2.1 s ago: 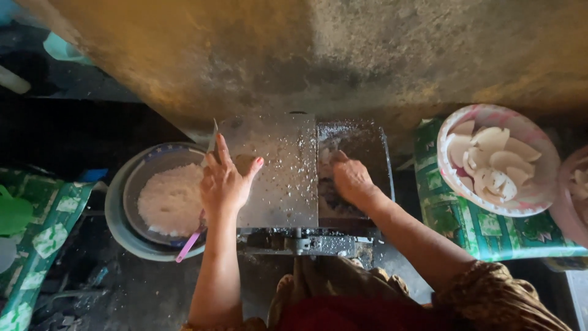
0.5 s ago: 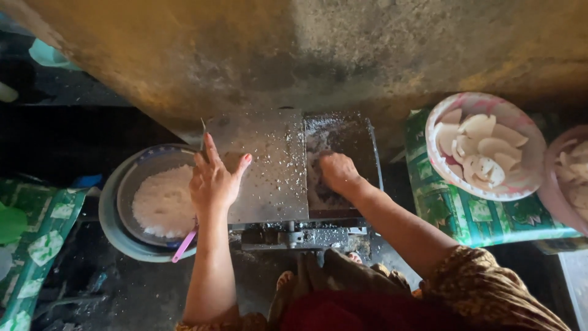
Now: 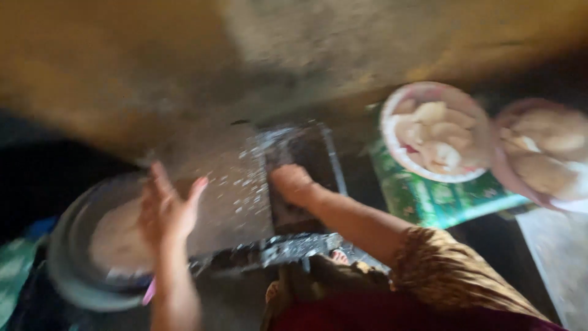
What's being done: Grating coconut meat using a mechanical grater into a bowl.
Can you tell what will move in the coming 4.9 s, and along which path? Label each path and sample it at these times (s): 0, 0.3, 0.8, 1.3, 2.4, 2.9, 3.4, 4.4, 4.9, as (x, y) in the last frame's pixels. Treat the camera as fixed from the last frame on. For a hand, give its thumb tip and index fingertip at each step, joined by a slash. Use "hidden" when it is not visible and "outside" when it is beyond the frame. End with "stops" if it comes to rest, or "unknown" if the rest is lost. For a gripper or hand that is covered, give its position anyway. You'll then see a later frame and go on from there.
curved white coconut piece: (448, 133) (448, 133) (456, 138) (289, 168) (280, 178) (279, 176) (281, 183) stops
right hand: (279, 181)/(281, 185) (360, 136)/(358, 127) (448, 150)/(459, 137) (305, 166)/(290, 160) (286, 183)/(272, 166) (283, 185)/(278, 171) (291, 194)/(277, 172) (285, 206)/(288, 195) (289, 193)/(290, 184)

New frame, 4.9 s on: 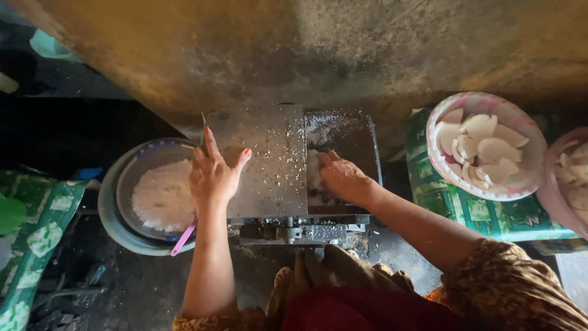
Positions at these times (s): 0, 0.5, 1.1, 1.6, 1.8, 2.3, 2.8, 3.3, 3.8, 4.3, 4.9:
rounded white coconut piece: (498, 150) (498, 150) (498, 150) (498, 150) (498, 150) (499, 145) (369, 143) (318, 146) (317, 153) (321, 173) (314, 159)
right hand: (324, 181)/(326, 172) (311, 167)/(311, 164) (328, 172)/(330, 170) (313, 176)/(314, 180) (335, 150)/(335, 153) (490, 143)/(495, 142) (386, 145)/(375, 123) (327, 152)/(322, 137) (322, 160)/(329, 149) (330, 186)/(332, 166) (317, 171)/(319, 162)

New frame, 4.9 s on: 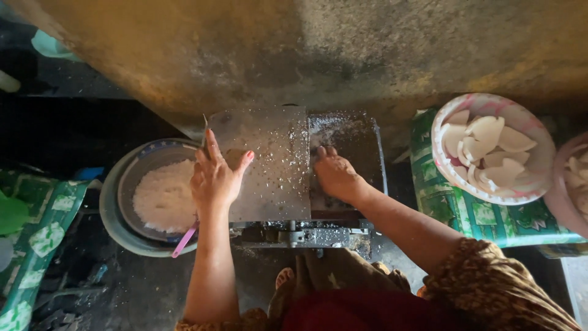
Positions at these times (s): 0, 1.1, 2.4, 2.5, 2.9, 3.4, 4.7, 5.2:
large white coconut piece: (485, 134) (485, 134) (483, 141) (487, 136) (417, 95) (329, 161) (317, 166) (319, 169)
right hand: (321, 172)/(323, 164) (323, 173)/(321, 165) (478, 144)/(506, 135) (505, 136)/(506, 132) (431, 123)/(437, 100) (336, 176)/(319, 142) (321, 176)/(312, 149) (320, 191)/(313, 150)

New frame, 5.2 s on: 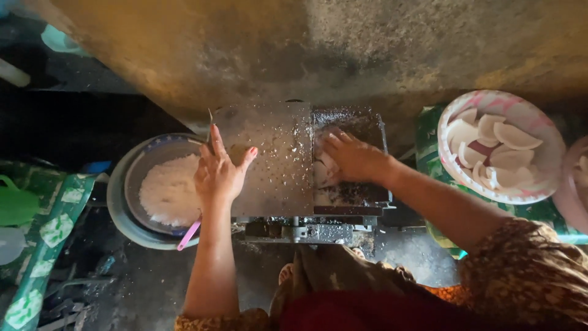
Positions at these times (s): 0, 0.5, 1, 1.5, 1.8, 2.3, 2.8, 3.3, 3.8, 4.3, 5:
right hand: (327, 188)/(320, 146) (347, 189)/(333, 154) (330, 190)/(333, 162) (322, 182)/(329, 164) (337, 179)/(340, 163) (327, 185)/(331, 171) (335, 177)/(334, 166) (329, 171)/(333, 168) (328, 186)/(332, 180) (326, 136)/(316, 118) (329, 173)/(326, 161)

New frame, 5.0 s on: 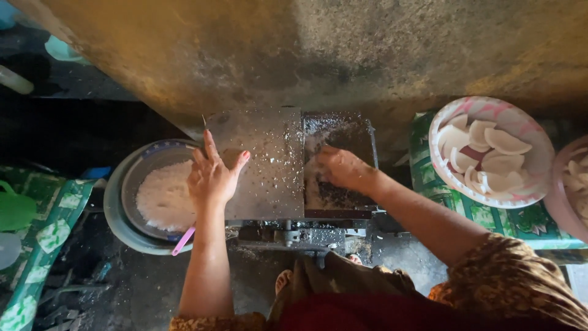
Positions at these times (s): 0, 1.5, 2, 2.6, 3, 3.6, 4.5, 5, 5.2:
white coconut wedge: hidden hidden (449, 142) (484, 149) (339, 159) (317, 160) stops
right hand: (322, 177)/(319, 166) (314, 160)/(318, 162) (444, 146)/(455, 142) (483, 152)/(488, 139) (344, 162)/(337, 144) (326, 162)/(328, 157) (322, 170)/(328, 163) (317, 165)/(320, 161) (318, 162)/(320, 161)

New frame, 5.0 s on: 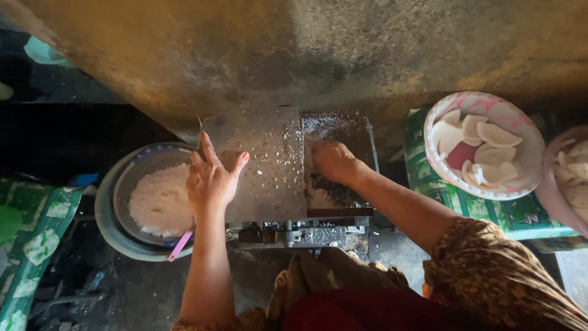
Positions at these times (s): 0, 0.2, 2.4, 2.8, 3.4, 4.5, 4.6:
broad white coconut slice: (447, 136) (447, 136) (446, 135) (452, 108) (327, 169) (320, 157) (320, 159)
left hand: (246, 152)/(203, 135) (245, 153)/(203, 136) (239, 148)/(187, 121) (239, 151)/(194, 130) (238, 153)/(193, 131) (238, 152)/(197, 135) (238, 152)/(197, 134)
right hand: (316, 163)/(319, 158) (319, 159)/(320, 159) (473, 118)/(456, 111) (447, 133)/(439, 114) (334, 173)/(325, 141) (317, 158)/(315, 132) (318, 159)/(316, 132)

